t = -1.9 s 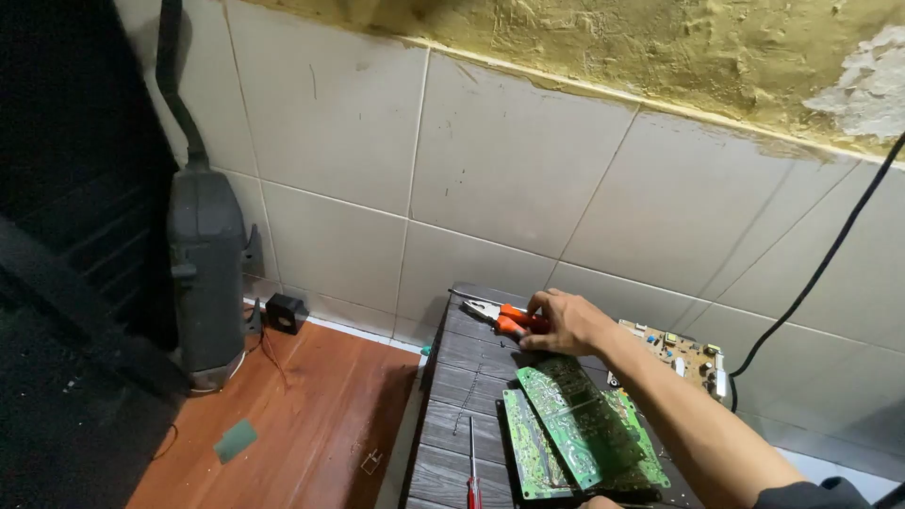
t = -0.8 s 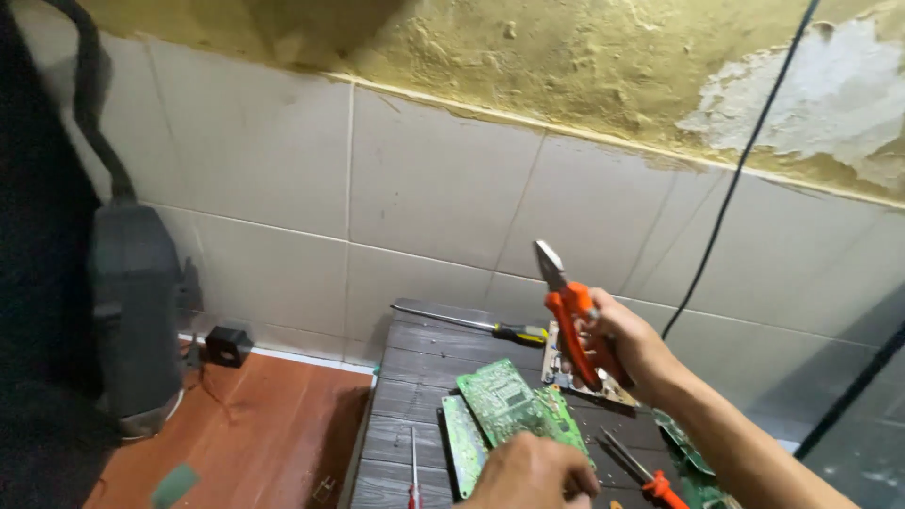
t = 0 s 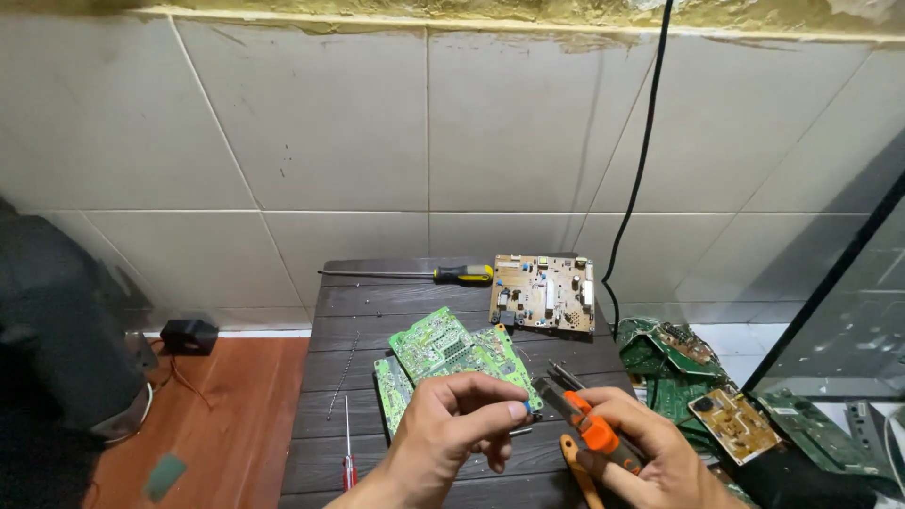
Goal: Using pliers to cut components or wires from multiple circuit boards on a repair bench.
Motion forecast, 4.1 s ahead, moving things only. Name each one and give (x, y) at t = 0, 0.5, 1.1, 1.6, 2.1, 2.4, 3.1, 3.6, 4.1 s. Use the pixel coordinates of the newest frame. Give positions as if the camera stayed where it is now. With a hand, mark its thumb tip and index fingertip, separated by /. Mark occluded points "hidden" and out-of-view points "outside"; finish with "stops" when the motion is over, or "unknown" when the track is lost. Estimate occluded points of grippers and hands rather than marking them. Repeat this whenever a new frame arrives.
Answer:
orange-handled pliers: (594, 428) (599, 436) (609, 443) (603, 442) (603, 441) (608, 442) (595, 446) (602, 456) (597, 449)
small blue capacitor: (527, 409) (548, 414) (542, 422) (545, 420) (542, 414) (544, 412) (536, 403) (539, 406) hidden
left hand: (526, 409)/(526, 404) (542, 414)/(546, 408) (536, 424)/(538, 419) (539, 421)/(544, 415) (539, 416)/(542, 411) (540, 412)/(543, 407) stops
right hand: (582, 454)/(569, 426) (592, 461)/(589, 430) (599, 456)/(594, 434) (591, 465)/(583, 434) (592, 458)/(590, 438) (605, 459)/(597, 441) (591, 465)/(580, 440) (616, 484)/(578, 443) (595, 474)/(574, 437)

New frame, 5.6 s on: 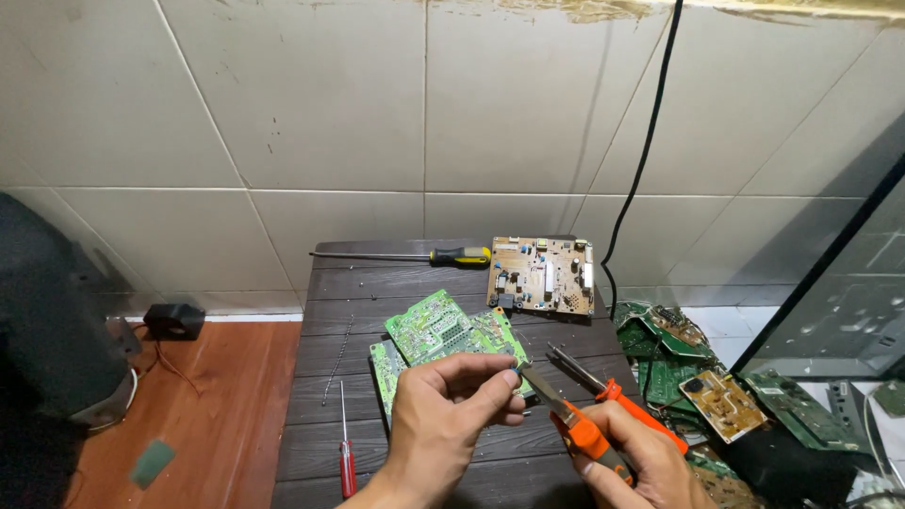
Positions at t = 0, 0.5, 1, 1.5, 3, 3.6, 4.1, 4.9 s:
orange-handled pliers: (584, 433) (589, 433) (591, 433) (600, 438) stops
small blue capacitor: (516, 370) (520, 376) hidden hidden (530, 387) hidden hidden hidden
left hand: (515, 376)/(519, 366) (516, 382)/(522, 371) (517, 378)/(524, 372) (520, 388)/(523, 376) (528, 396)/(537, 378) (523, 392)/(522, 377) (526, 393)/(523, 377) (529, 400)/(527, 380)
right hand: (583, 454)/(570, 442) (581, 455)/(567, 432) (584, 456)/(567, 424) (598, 464)/(578, 415) (606, 461)/(589, 419) (598, 458)/(582, 417) (600, 462)/(581, 423) (595, 453)/(585, 406)

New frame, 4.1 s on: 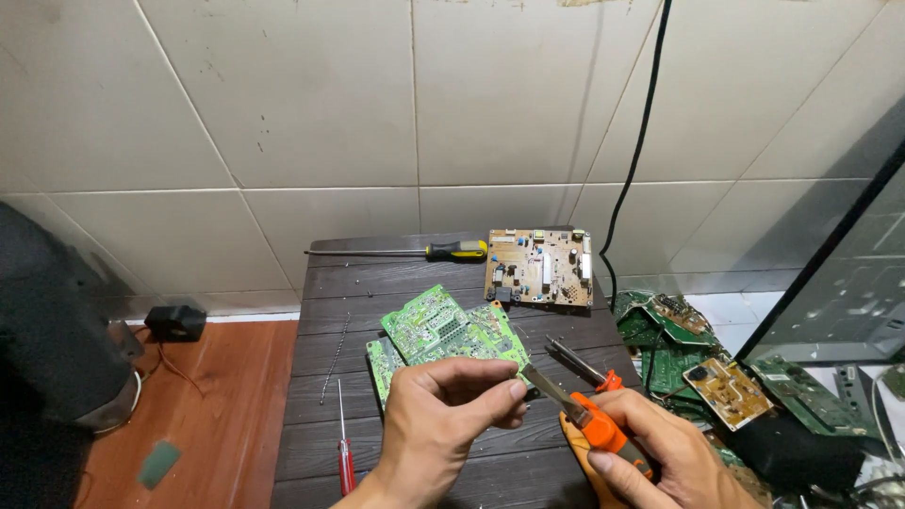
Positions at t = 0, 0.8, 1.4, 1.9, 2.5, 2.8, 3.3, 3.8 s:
right hand: (599, 455)/(581, 416) (595, 446)/(585, 398) (599, 454)/(584, 414) (599, 452)/(585, 417) (600, 454)/(588, 420) (603, 459)/(584, 431) (604, 460)/(580, 430) (604, 456)/(590, 403)

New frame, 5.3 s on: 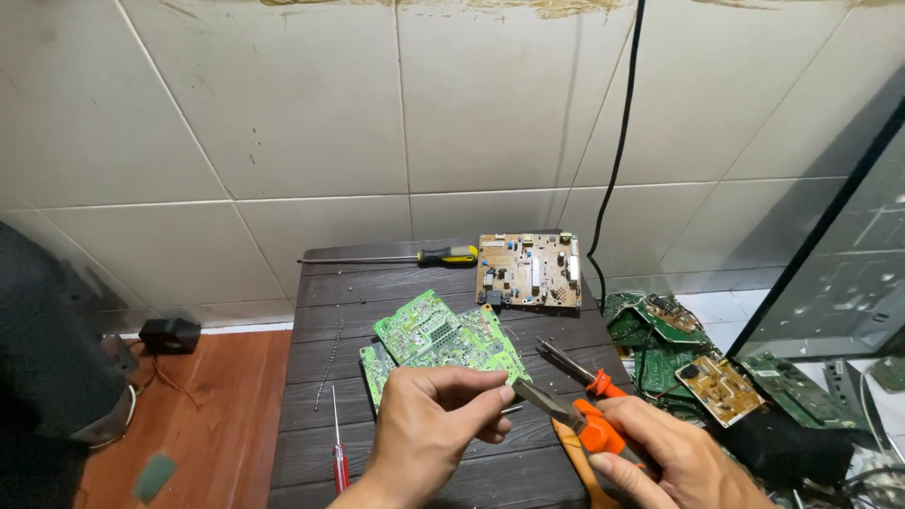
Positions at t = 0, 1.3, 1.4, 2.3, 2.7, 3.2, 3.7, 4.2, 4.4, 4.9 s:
orange-handled pliers: (594, 428) (592, 425) (594, 425) (592, 445) (594, 448) (604, 426) (511, 497) stops
small blue capacitor: hidden (511, 388) (512, 389) (513, 394) (516, 397) hidden hidden hidden (516, 429) (521, 428)
left hand: (513, 393)/(513, 382) (508, 394)/(510, 368) (510, 396)/(512, 370) (505, 400)/(516, 377) (514, 401)/(513, 377) (501, 389)/(505, 377) (495, 400)/(495, 395) (502, 433)/(508, 426) (506, 430)/(515, 421) (517, 423)/(524, 420)
right hand: (595, 460)/(588, 421) (599, 451)/(588, 440) (601, 450)/(577, 436) (605, 454)/(589, 472) (609, 459)/(590, 465) (611, 443)/(613, 450) (521, 506)/(533, 491) (514, 477)/(512, 466) (538, 440)/(528, 428) (529, 440)/(526, 425)

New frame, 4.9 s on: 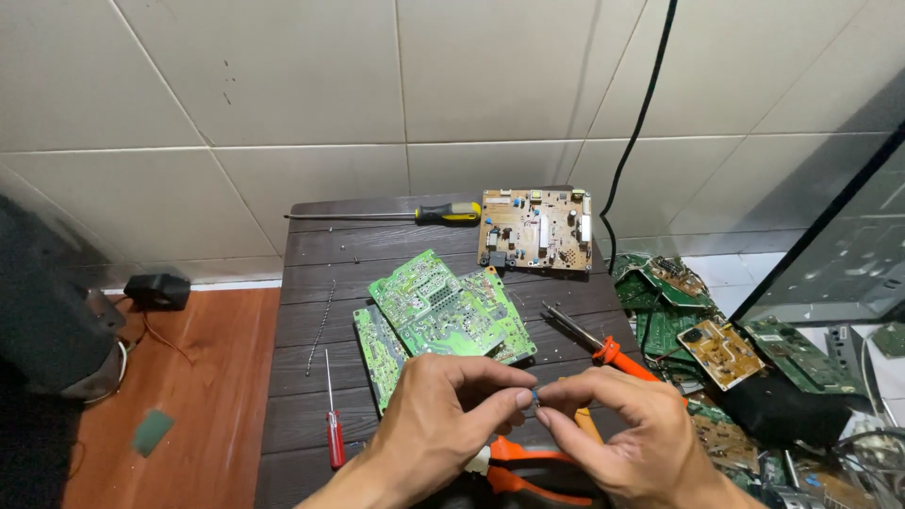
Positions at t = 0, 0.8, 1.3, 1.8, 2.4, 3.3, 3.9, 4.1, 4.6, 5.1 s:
orange-handled pliers: (515, 468) (515, 468) (515, 468) (515, 468) (515, 468) (515, 468) (509, 461) (515, 457) (544, 402) (543, 389)
small blue capacitor: (533, 400) (537, 396) (537, 383) hidden hidden hidden hidden hidden hidden (356, 385)
small bent metal wire: hidden (368, 448) (368, 448) (368, 448) (368, 448) (418, 419) (456, 398) (462, 377) (478, 328) (493, 320)
left hand: (529, 395)/(536, 390) (535, 395)/(540, 387) (532, 385)/(538, 380) (450, 362)/(454, 358) (346, 380)/(347, 385) (365, 448)/(376, 440) (449, 397)/(455, 389) (468, 374)/(469, 369) (471, 325)/(477, 315) (485, 322)/(491, 312)
right hand: (542, 412)/(540, 397) (546, 405)/(546, 393) (544, 406)/(540, 372) (566, 361)/(556, 328) (555, 384)/(547, 366) (566, 389)/(557, 373) (524, 499)/(518, 439) (531, 468)/(528, 438) (543, 434)/(518, 391) (550, 417)/(516, 402)

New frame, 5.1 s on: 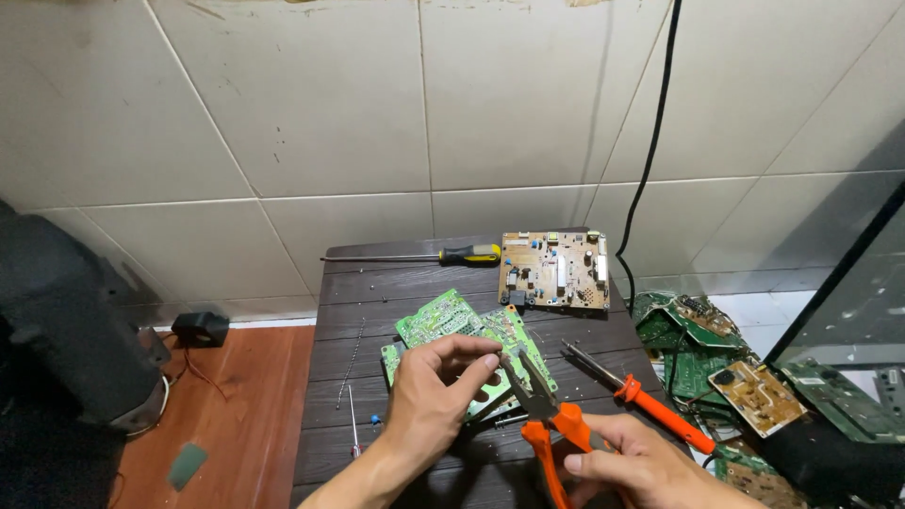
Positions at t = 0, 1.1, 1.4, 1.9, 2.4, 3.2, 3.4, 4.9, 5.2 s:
orange-handled pliers: (554, 427) (562, 435) (562, 439) (569, 447) (564, 439) (567, 438) (567, 440) (581, 450) (586, 457)
small bent metal wire: (503, 358) (511, 364) (511, 366) (515, 374) (510, 368) (510, 367) (510, 366) (518, 378) (516, 387)
left hand: (497, 360)/(503, 350) (504, 367)/(512, 356) (506, 368)/(514, 358) (512, 377)/(521, 367) (503, 371)/(512, 364) (503, 369)/(514, 362) (504, 367)/(512, 363) (514, 381)/(519, 379) (507, 386)/(517, 387)
right hand: (563, 456)/(530, 441) (565, 453)/(542, 462) (559, 457)/(542, 468) (569, 469)/(546, 466) (571, 459)/(536, 458) (572, 455)/(537, 464) (565, 454)/(541, 470) (586, 468)/(548, 471) (591, 476)/(558, 487)

